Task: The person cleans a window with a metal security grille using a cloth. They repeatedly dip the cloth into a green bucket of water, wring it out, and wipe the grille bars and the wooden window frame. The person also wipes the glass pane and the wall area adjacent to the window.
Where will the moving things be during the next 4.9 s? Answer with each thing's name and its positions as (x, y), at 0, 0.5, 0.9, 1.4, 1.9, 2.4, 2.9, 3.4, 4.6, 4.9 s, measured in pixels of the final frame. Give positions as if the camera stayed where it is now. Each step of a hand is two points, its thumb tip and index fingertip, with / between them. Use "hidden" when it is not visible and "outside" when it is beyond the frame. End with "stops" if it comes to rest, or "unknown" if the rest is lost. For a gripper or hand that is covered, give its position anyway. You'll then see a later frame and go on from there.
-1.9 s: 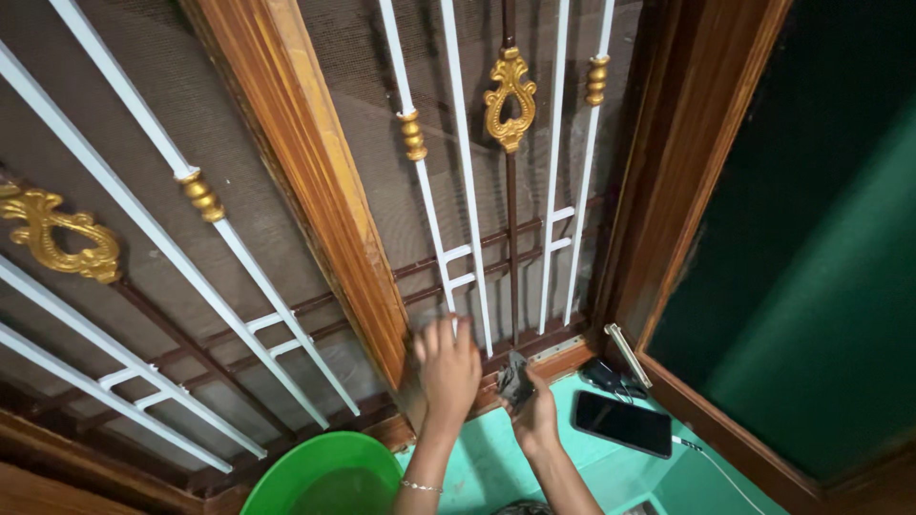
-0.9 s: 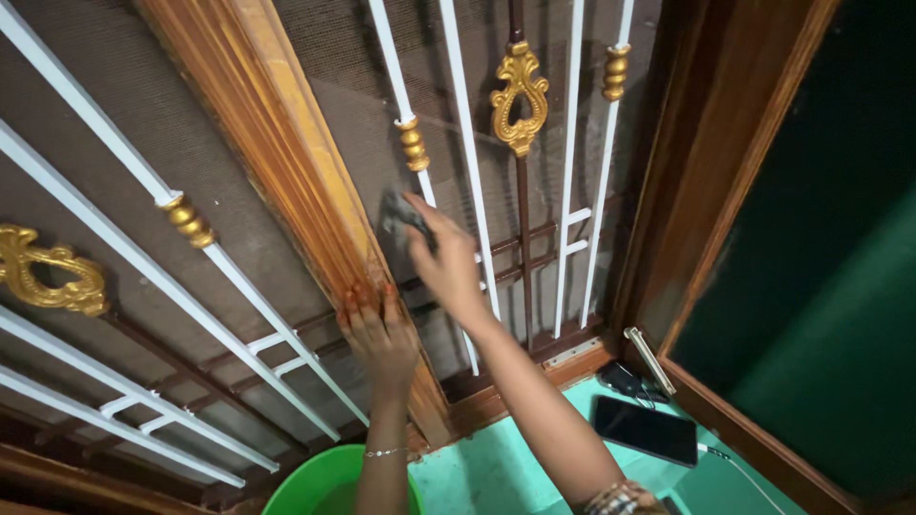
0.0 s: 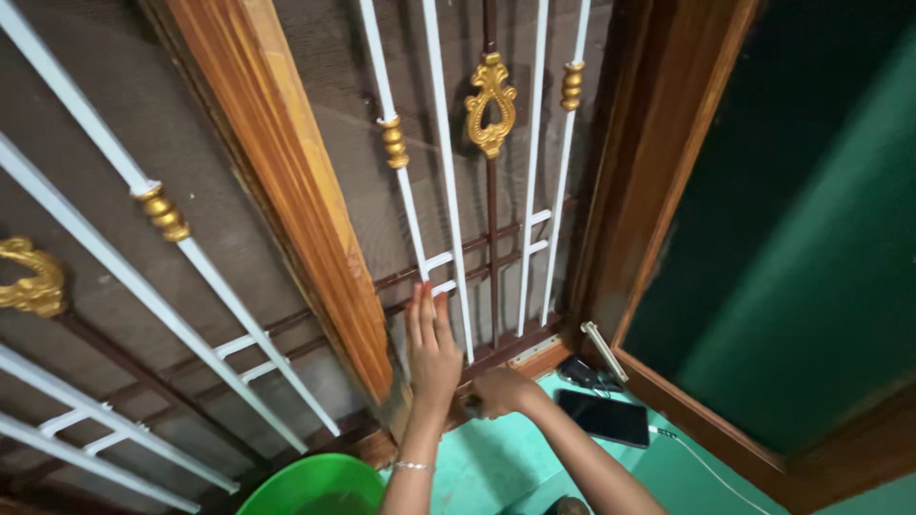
grey cloth: (472, 405) (470, 393) (482, 297) (405, 251) (433, 322) (410, 268) (440, 342) (430, 319) (399, 307) (422, 329)
left hand: (437, 323)/(438, 292) (438, 298)/(424, 265) (437, 280)/(415, 253) (461, 372)/(445, 333) (405, 330)/(399, 326) (402, 339)/(405, 328) (405, 339)/(403, 328) (399, 335)/(400, 320) (398, 337)/(395, 323) (391, 336)/(392, 322)
right hand: (483, 413)/(469, 404) (479, 398)/(465, 384) (497, 284)/(486, 279) (419, 267)/(406, 243) (440, 339)/(428, 320) (416, 294)/(412, 255) (443, 351)/(416, 331) (431, 323)/(424, 262) (412, 325)/(402, 298) (439, 344)/(426, 316)

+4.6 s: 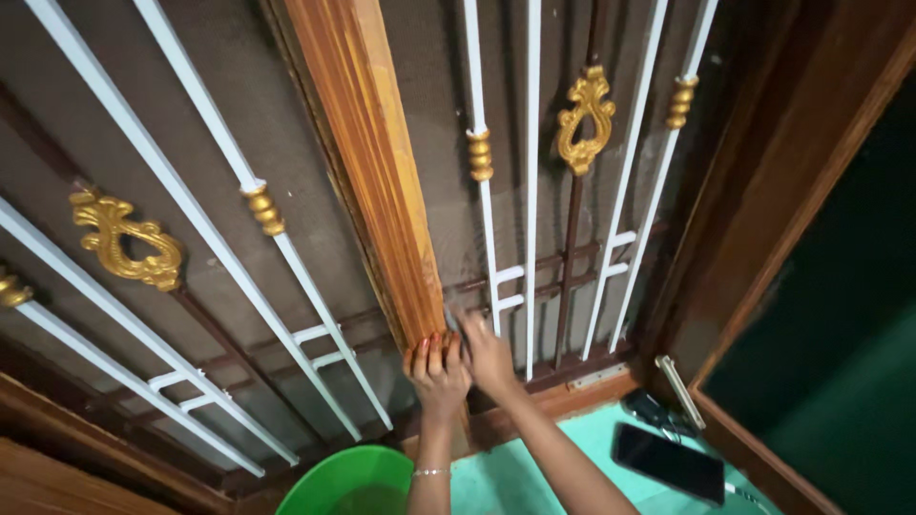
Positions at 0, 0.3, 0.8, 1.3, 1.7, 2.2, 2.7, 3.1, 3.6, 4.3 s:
grey cloth: (457, 320) (477, 345) (475, 356) (457, 316) (478, 309) (489, 335) (482, 357) (491, 361) (488, 353) (472, 435)
left hand: (454, 351)/(453, 337) (446, 350)/(449, 336) (449, 350)/(453, 337) (449, 348)/(452, 336) (448, 347)/(453, 335) (452, 349)/(458, 334) (456, 346)/(458, 338) (453, 354)/(461, 339) (504, 450)/(503, 417) (414, 414)/(406, 387)
right hand: (468, 340)/(460, 311) (493, 363)/(482, 333) (490, 368)/(486, 340) (465, 339)/(454, 315) (490, 342)/(479, 313) (492, 356)/(488, 334) (479, 360)/(486, 339) (492, 366)/(492, 339) (488, 361)/(491, 332) (478, 444)/(473, 435)

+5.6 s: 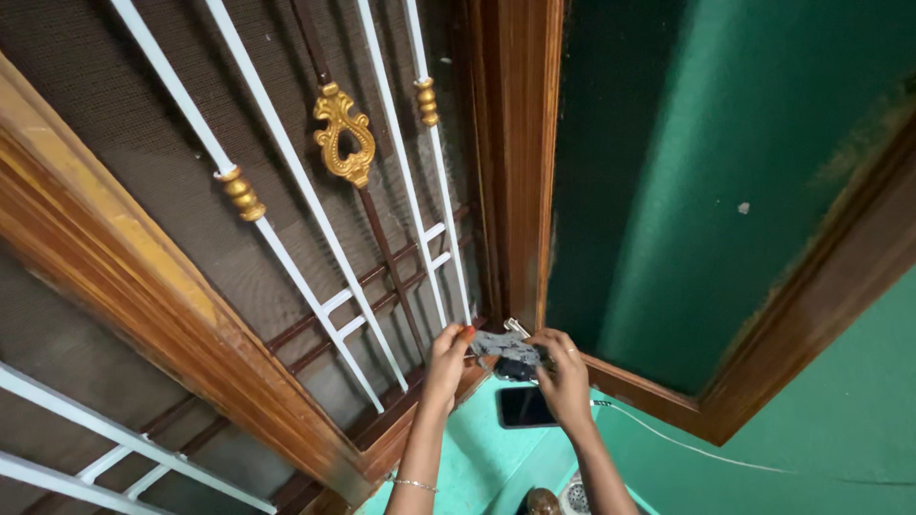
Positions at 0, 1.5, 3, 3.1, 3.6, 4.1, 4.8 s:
grey cloth: (504, 348) (590, 360) (676, 411) (675, 417) (671, 417) (688, 427) (683, 426)
left hand: (470, 326)/(475, 334) (598, 331)/(595, 328) (733, 412)/(746, 380) (741, 418)/(756, 385) (766, 453)/(786, 429) (787, 482)/(807, 445) (779, 474)/(796, 436)
right hand: (542, 365)/(534, 342) (681, 340)/(616, 321) (904, 306)/outside (908, 292)/outside (773, 459)/(839, 481) (796, 499)/(870, 514) (799, 490)/outside

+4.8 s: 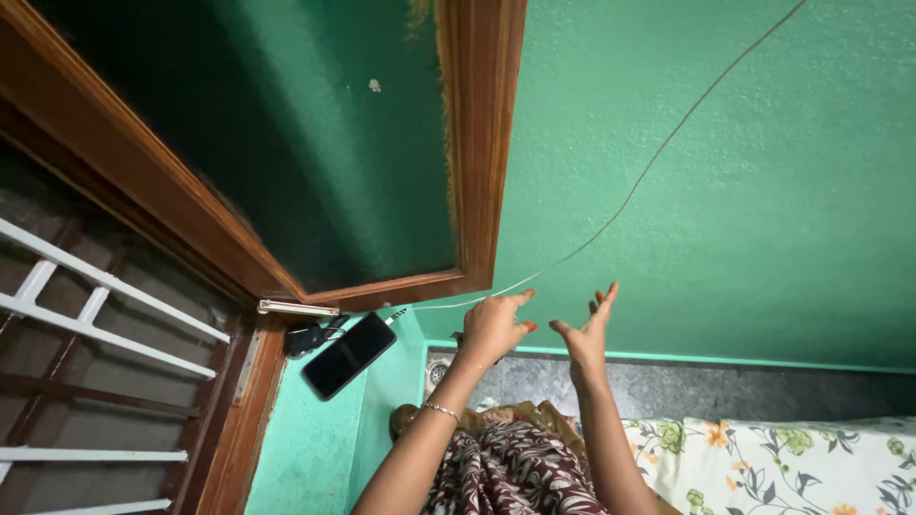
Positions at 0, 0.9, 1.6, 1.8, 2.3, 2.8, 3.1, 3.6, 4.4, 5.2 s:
grey cloth: (459, 339) (472, 349) (414, 357) (387, 345) (386, 359) (388, 372) (378, 414) (366, 351) (289, 336) (248, 331)
left hand: (535, 328)/(531, 289) (509, 320)/(499, 286) (429, 326)/(428, 307) (395, 319)/(400, 301) (364, 338)/(372, 325) (372, 381)/(365, 374) (371, 378)/(362, 374) (209, 422)/(172, 393) (275, 416)/(251, 400) (291, 418)/(273, 404)
right hand: (553, 323)/(618, 281) (627, 318)/(612, 330) (438, 370)/(434, 315) (426, 381)/(413, 326) (414, 358)/(399, 343) (409, 335)/(398, 334) (382, 399)/(370, 401) (366, 367)/(364, 342) (311, 361)/(286, 343) (286, 346)/(256, 332)

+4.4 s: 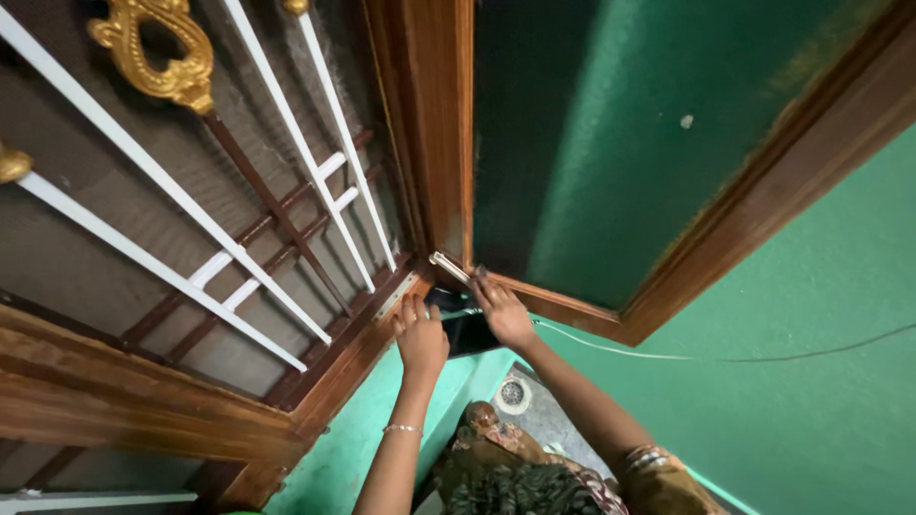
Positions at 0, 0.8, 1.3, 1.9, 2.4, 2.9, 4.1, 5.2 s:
grey cloth: (479, 278) (452, 256) (511, 261) (617, 343) (712, 291) (603, 385) (539, 295) (471, 271)
metal window stay arm: (451, 267) (451, 267) (492, 283) (520, 308) stops
left hand: (439, 331)/(430, 309) (448, 341)/(441, 322) (474, 339)/(469, 323) (522, 363)/(524, 343) (549, 357)/(554, 335) (552, 370)/(556, 352) (459, 413)/(448, 383) (450, 409)/(442, 394)
right hand: (485, 306)/(475, 281) (471, 284)/(457, 261) (528, 299)/(529, 282) (627, 366)/(634, 348) (711, 296)/(720, 283) (600, 380)/(600, 366) (532, 299)/(542, 288) (462, 282)/(463, 268)

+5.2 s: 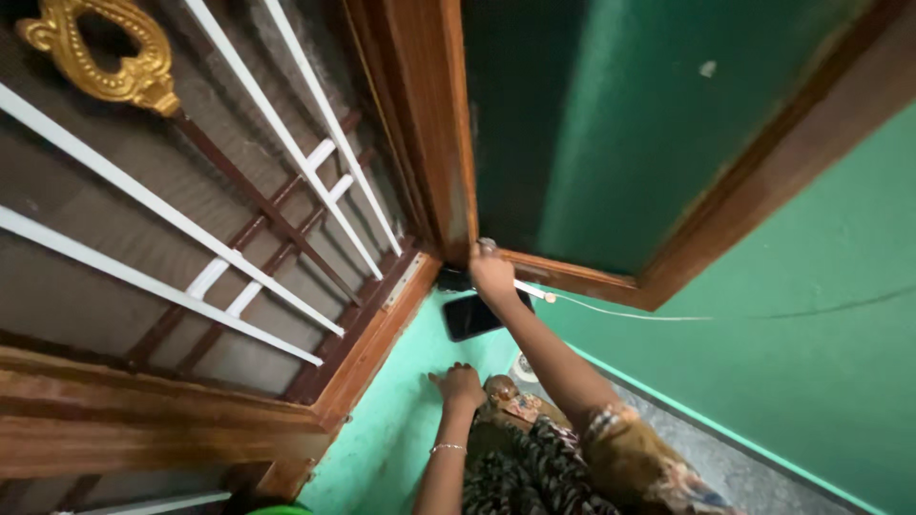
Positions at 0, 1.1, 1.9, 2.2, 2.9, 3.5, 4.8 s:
grey cloth: (487, 249) (654, 285) (616, 295) (636, 323) (459, 391) outside outside
left hand: (475, 390)/(467, 375) (518, 355)/(515, 334) (565, 340)/(562, 324) (602, 301)/(609, 292) (441, 370)/(440, 370) outside outside
right hand: (478, 261)/(479, 247) (641, 292)/(643, 286) (625, 282)/(616, 277) (659, 316)/(647, 315) (464, 381)/(453, 376) outside outside

